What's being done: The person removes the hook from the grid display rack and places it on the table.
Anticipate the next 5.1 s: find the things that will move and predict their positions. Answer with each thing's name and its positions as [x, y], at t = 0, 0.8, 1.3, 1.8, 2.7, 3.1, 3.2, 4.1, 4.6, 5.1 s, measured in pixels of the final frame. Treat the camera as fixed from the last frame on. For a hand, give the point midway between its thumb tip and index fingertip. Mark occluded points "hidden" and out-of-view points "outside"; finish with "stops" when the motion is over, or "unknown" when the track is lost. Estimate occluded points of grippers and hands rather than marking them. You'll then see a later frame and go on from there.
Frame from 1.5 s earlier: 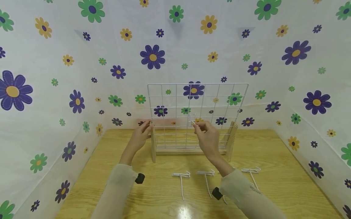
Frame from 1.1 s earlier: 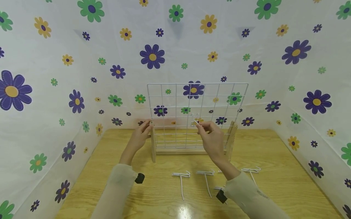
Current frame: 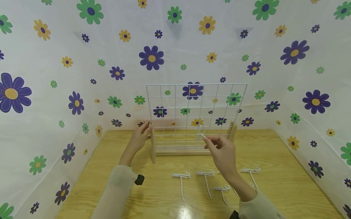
white wire display hook: [201, 134] [206, 146] [206, 154] [205, 159] [201, 173] [198, 177] [198, 178] [196, 185] [196, 188] [195, 189]
right hand: [204, 138] [209, 150] [209, 157] [208, 163] [204, 174] [201, 178] [201, 179] [198, 186] [196, 188] [197, 192]

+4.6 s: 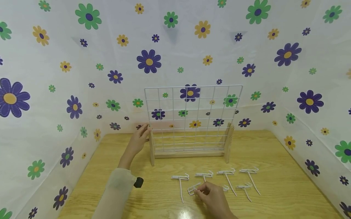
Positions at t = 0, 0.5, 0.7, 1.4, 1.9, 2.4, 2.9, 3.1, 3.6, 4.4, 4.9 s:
right hand: [195, 189] [196, 193] [196, 196] [197, 204] [198, 207] [198, 207] [197, 207] [197, 207] [197, 206] [199, 180] [202, 157]

